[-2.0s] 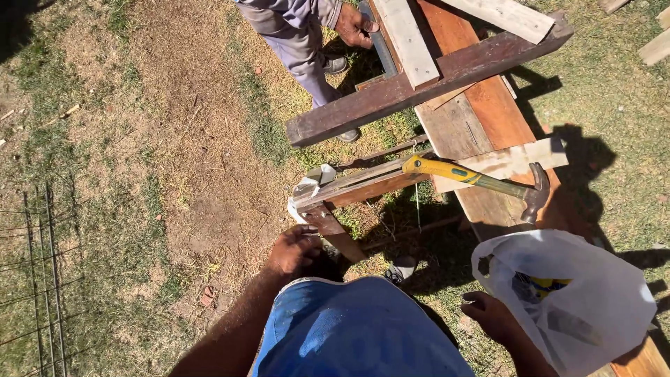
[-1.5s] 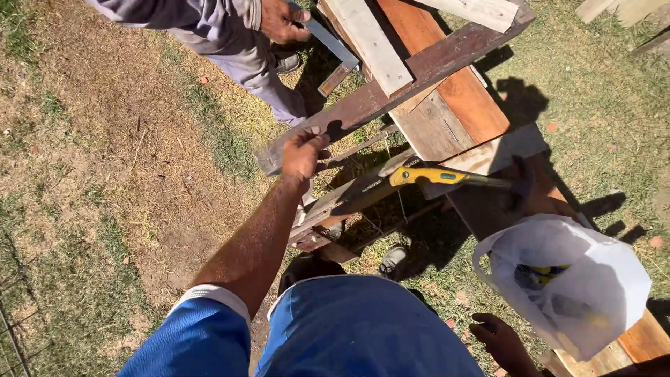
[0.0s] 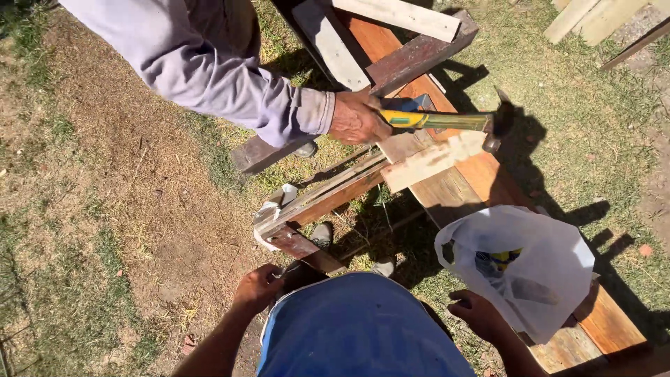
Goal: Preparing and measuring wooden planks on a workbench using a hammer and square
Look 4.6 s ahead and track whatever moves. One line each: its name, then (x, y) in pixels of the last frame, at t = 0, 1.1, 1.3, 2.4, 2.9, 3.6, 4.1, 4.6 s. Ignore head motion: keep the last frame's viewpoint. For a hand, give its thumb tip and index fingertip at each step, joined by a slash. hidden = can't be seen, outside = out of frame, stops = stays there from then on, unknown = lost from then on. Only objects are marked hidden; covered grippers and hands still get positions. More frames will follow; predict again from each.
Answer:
left hand: (281, 280)/(281, 274) (191, 350)/(191, 343) (173, 361)/(175, 357) (180, 357)/(184, 350) (181, 358)/(183, 350) (180, 356)/(182, 350) (183, 359)/(185, 351) (186, 355)/(188, 348)
right hand: (448, 305)/(448, 296) (382, 336)/(387, 324) (363, 347)/(368, 335) (360, 357)/(365, 347) (358, 360)/(362, 349) (358, 364)/(361, 356) (362, 368)/(362, 358) (364, 371)/(362, 361)

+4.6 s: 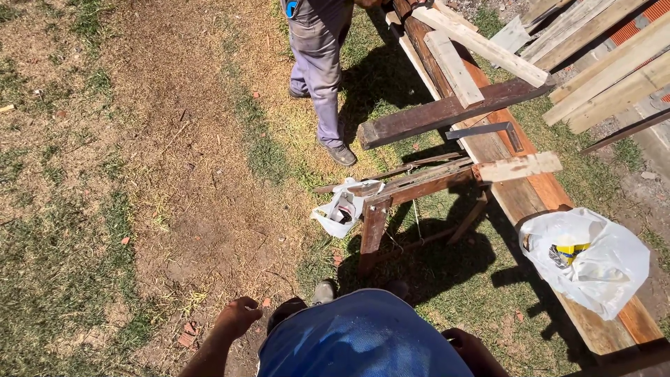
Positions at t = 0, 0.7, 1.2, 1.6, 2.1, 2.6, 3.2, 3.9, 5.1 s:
left hand: (263, 312)/(258, 309) (264, 313)/(259, 309) (269, 311)/(263, 306) (287, 322)/(280, 318) (318, 334)/(307, 327) (324, 305)/(315, 296) (328, 284)/(322, 275) (344, 288)/(336, 279) (332, 324)/(318, 320)
right hand: (444, 347)/(438, 339) (443, 353)/(439, 346) (452, 343)/(449, 339) (466, 332)/(461, 324) (501, 319)/(492, 309) (600, 344)/(595, 339) outside outside (502, 354)/(496, 342)

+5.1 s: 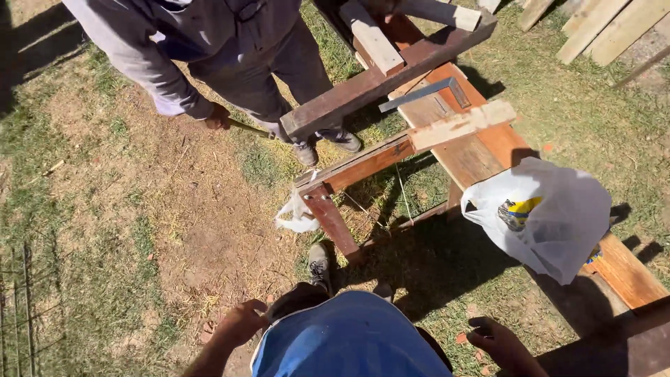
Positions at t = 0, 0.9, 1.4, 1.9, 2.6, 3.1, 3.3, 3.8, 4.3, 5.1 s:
left hand: (273, 314)/(266, 312) (267, 322)/(264, 314) (267, 320)/(263, 313) (266, 323)/(264, 318) (269, 324)/(267, 316) (268, 325)/(266, 317) (269, 325)/(266, 317) (269, 321)/(266, 315) (269, 323)/(266, 318) (254, 327)/(253, 321)

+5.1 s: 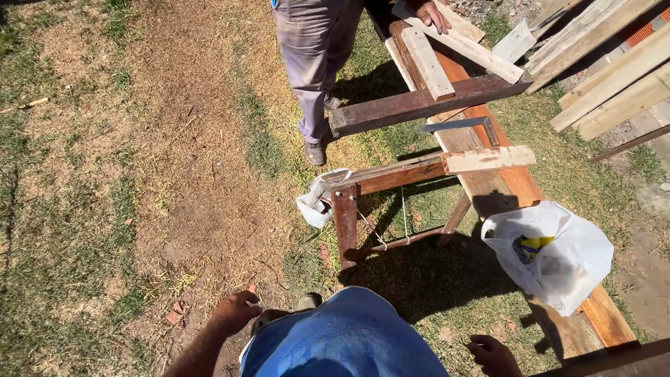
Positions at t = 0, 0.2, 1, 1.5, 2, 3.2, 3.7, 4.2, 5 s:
left hand: (262, 310)/(258, 305) (245, 329)/(241, 322) (235, 317)/(233, 312) (233, 325)/(231, 324) (256, 314)/(254, 311) (269, 300)/(262, 297) (288, 298)/(284, 296) (284, 242)/(279, 237) (264, 210)/(266, 207)
right hand: (468, 343)/(467, 340) (444, 345)/(444, 342) (412, 347)/(415, 339) (422, 343)/(423, 334) (435, 343)/(435, 336) (446, 301)/(445, 296) (448, 286)/(447, 278) (557, 184)/(565, 173) (517, 166)/(521, 154)

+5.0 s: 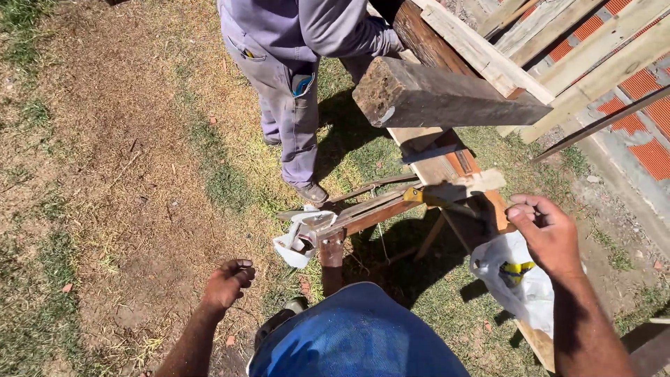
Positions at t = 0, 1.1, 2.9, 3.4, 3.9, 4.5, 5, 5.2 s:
weathered pale wooden plank: outside outside outside outside (610, 368) (544, 292) (550, 297) (545, 292)
left hand: (252, 272)/(252, 267) (266, 244)/(267, 238) unknown
right hand: (512, 212)/(514, 200) (486, 226)/(486, 215) outside outside unknown

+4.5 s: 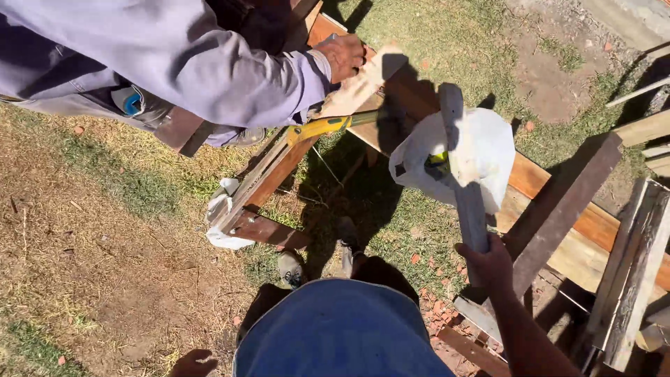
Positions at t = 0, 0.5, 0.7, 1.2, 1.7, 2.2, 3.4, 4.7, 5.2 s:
weathered pale wooden plank: (466, 178) (472, 176) (467, 169) (461, 165) (474, 160) (501, 178) (492, 164) (487, 163) (499, 157)
left hand: (221, 356)/(213, 349) (228, 337)/(224, 329) (257, 373)/(250, 365) outside/(279, 370) outside outside outside unknown
right hand: (459, 245)/(477, 239) (464, 230)/(483, 225) (462, 223)/(482, 213) (455, 213)/(479, 196) (495, 207)/(509, 178) (531, 220)/(536, 191) (517, 203)/(531, 178) (514, 213)/(536, 199) (544, 243)/(562, 231)

